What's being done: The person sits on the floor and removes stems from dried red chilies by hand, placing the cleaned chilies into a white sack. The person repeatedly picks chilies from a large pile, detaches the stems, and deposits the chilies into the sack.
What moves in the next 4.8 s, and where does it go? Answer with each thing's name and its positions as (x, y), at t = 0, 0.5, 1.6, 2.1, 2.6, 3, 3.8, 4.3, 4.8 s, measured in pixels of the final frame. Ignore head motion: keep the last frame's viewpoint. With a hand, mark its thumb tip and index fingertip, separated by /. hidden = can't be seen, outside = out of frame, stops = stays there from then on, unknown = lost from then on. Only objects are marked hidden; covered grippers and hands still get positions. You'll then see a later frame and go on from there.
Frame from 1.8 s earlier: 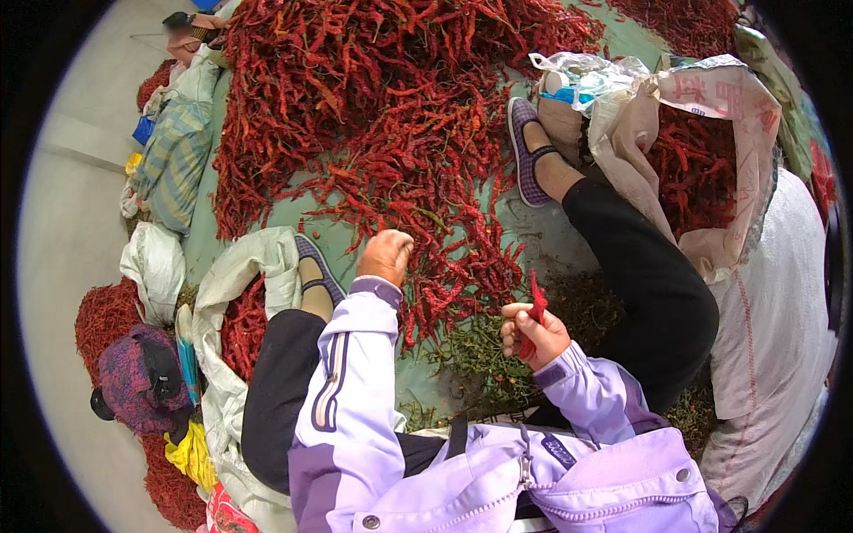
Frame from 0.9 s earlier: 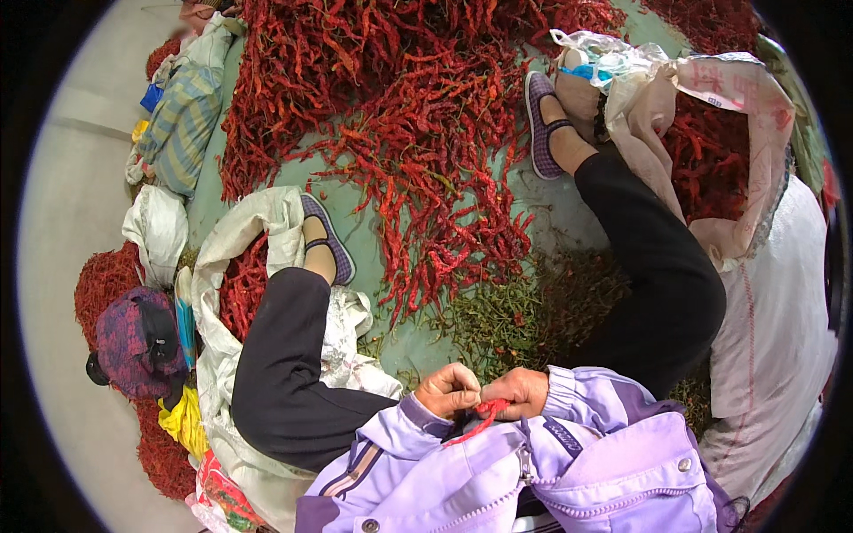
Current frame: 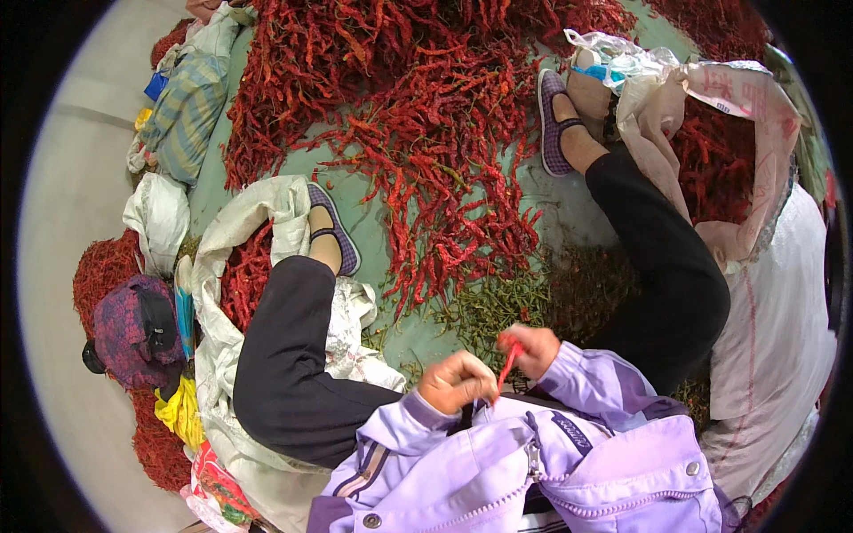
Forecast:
bunch of dried red chilies: (514, 350) (556, 295) (551, 318) (668, 254) (643, 263) (628, 259) (527, 294) (560, 300) (580, 358)
left hand: (486, 383)/(486, 379) (433, 260)/(425, 253) (528, 331)/(534, 329) (551, 405)/(566, 397) (504, 261)/(509, 253) (525, 239)/(532, 233) (497, 265)/(497, 251) (530, 322)/(528, 318) (541, 408)/(541, 406)
right hand: (505, 350)/(502, 341) (532, 294)/(528, 297) (531, 331)/(537, 317) (651, 234)/(639, 244) (625, 247)/(618, 241) (606, 245)/(600, 243) (514, 301)/(514, 285) (544, 303)/(541, 286) (561, 377)/(557, 379)

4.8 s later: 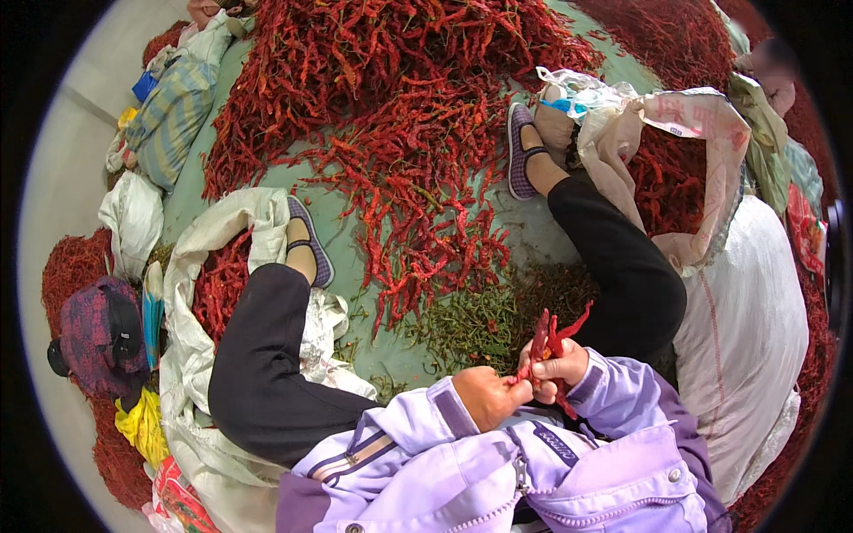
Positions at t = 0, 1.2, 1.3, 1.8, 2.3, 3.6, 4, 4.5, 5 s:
bunch of dried red chilies: (549, 349) (693, 174) (696, 184) (512, 295) (497, 382) (500, 311) (484, 364) (566, 276) (525, 291)
left hand: (516, 401)/(516, 398) (443, 294)/(441, 282) (410, 279)/(406, 266) (424, 251)/(426, 247) (469, 369)/(475, 365) (474, 306)/(477, 301) (473, 338)/(479, 337) (480, 287)/(477, 277) (476, 282)/(475, 274)
right hand: (533, 368)/(529, 371) (693, 179)/(695, 173) (688, 185)/(688, 177) (495, 287)/(487, 276) (487, 392)/(482, 381) (483, 311)/(474, 310) (485, 369)/(475, 357) (547, 272)/(544, 263) (507, 289)/(505, 274)

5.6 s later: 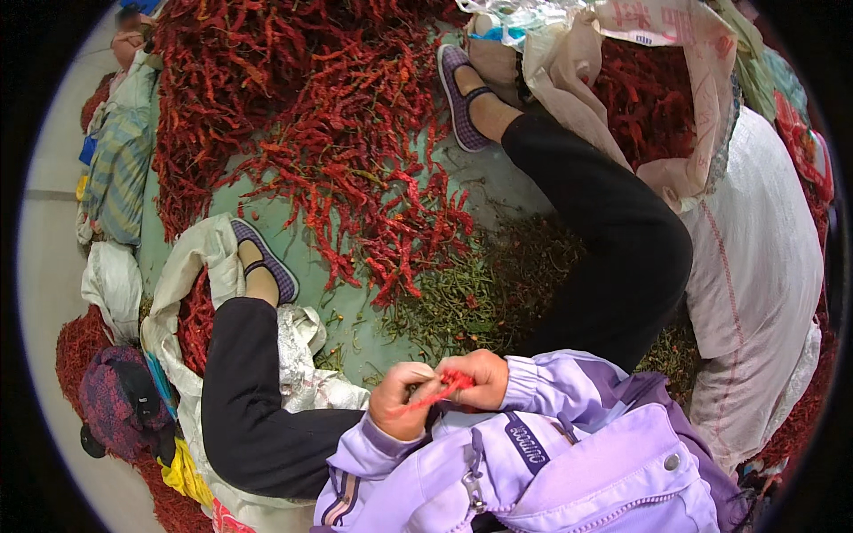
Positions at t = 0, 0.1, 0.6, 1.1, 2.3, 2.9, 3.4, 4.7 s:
bunch of dried red chilies: (454, 382) (452, 391) (462, 376) (527, 287) (728, 143) (698, 168) (458, 319) (494, 278)
left hand: (440, 386)/(431, 378) (427, 388)/(419, 377) (451, 317)/(455, 300) (442, 292)/(441, 281) (437, 328)/(433, 316) (396, 271)/(393, 264) (426, 306)/(427, 298) (329, 231)/(330, 226)
right hand: (445, 395)/(439, 387) (450, 403)/(438, 390) (453, 401)/(447, 388) (502, 276)/(499, 285) (704, 130)/(707, 124) (671, 144)/(667, 135) (439, 314)/(431, 314) (473, 265)/(470, 263)

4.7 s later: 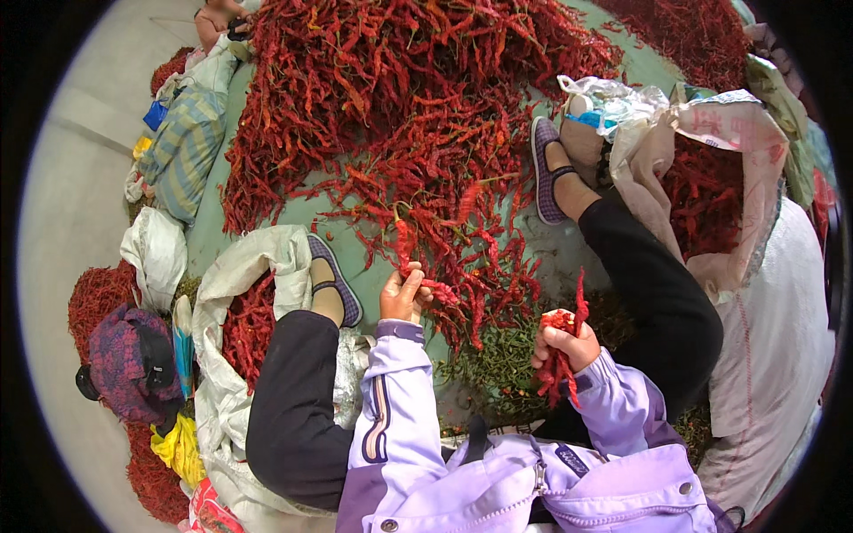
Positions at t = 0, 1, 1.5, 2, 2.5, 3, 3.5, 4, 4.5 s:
bunch of dried red chilies: (562, 344) (527, 330) (514, 355) (521, 382) (566, 374) (536, 356) (522, 337) (526, 385) (519, 372)
dried red chili: hidden hidden hidden hidden hidden (408, 306) (456, 296) hidden hidden
left hand: (413, 270)/(414, 266) (514, 363)/(508, 342) (474, 364)/(468, 354) (479, 388)/(475, 379) (469, 390)/(467, 378) (397, 327)/(384, 319) (460, 325)/(457, 329) (518, 442)/(519, 438) (461, 436)/(448, 414)
right hand: (547, 330)/(544, 327) (512, 337)/(522, 316) (495, 370)/(491, 333) (489, 402)/(490, 393) (546, 371)/(541, 361) (519, 351)/(512, 338) (511, 326)/(513, 322) (503, 405)/(495, 394) (500, 375)/(490, 370)

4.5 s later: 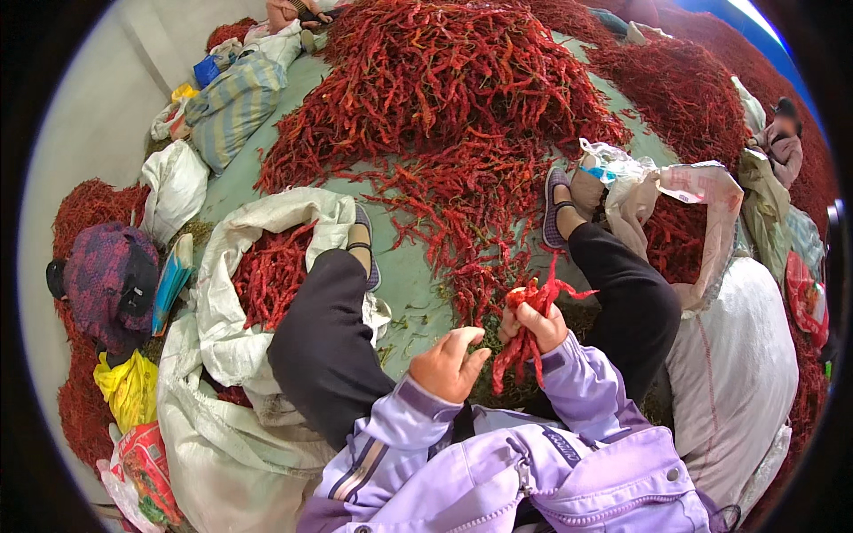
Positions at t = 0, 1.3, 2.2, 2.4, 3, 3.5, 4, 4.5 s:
bunch of dried red chilies: (529, 320) (632, 228) (262, 282) (262, 282) hidden hidden hidden hidden
small bunch of dried red chilies: hidden hidden hidden hidden (478, 271) (474, 244) (404, 235) (392, 246)
left hand: (486, 353)/(477, 333) (598, 204)/(584, 196) (398, 297)/(404, 290) (388, 291)/(395, 291) (398, 286)/(397, 285) (437, 263)/(442, 248) (406, 235)/(413, 237) (397, 250)/(400, 246)
right hand: (521, 306)/(511, 307) (619, 185)/(621, 155) (313, 254)/(315, 233) (430, 248)/(429, 242) (482, 273)/(486, 264) (478, 248)/(471, 247) (461, 283)/(448, 286) (476, 234)/(480, 240)

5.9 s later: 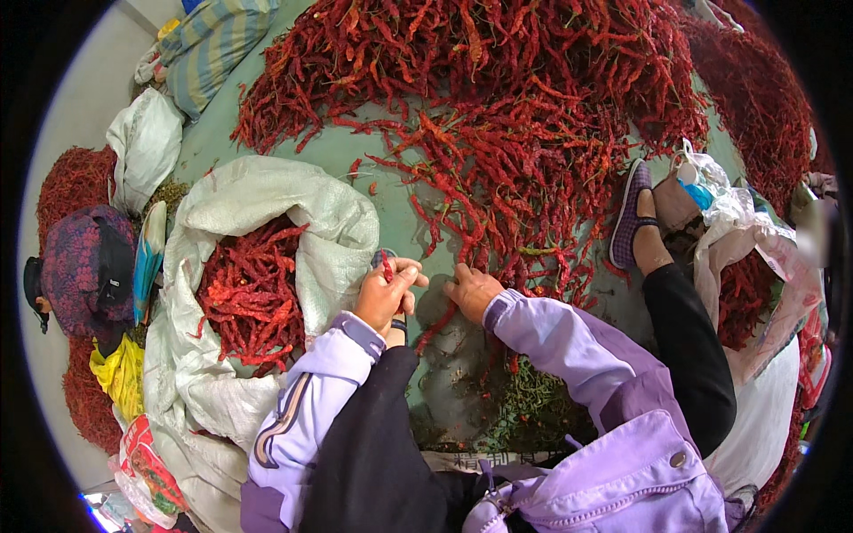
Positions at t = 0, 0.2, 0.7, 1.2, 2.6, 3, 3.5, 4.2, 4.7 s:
small bunch of dried red chilies: (388, 272) (371, 264) (454, 294) (517, 377) (506, 271) (523, 292) (475, 266) (481, 268) (493, 310)
dried red chili: (437, 324) (440, 296) (462, 301) (509, 393) hidden hidden hidden hidden hidden
yellow-green chili: hidden hidden hidden hidden (577, 251) (558, 281) (531, 290) (502, 312) (488, 353)
left hand: (413, 269)/(417, 268) (395, 257)/(397, 252) (481, 293)/(482, 301) (518, 368)/(537, 358) (518, 290)/(515, 272) (512, 308)/(516, 279) (499, 289)/(495, 268) (503, 292)/(510, 271) (504, 341)/(525, 286)
right hand: (458, 298)/(454, 290) (485, 289)/(485, 275) (490, 333)/(481, 328) (494, 345)/(494, 342) (558, 280)/(554, 271) (540, 295)/(533, 295) (523, 316)/(520, 324) (497, 346)/(501, 331) (510, 322)/(496, 312)

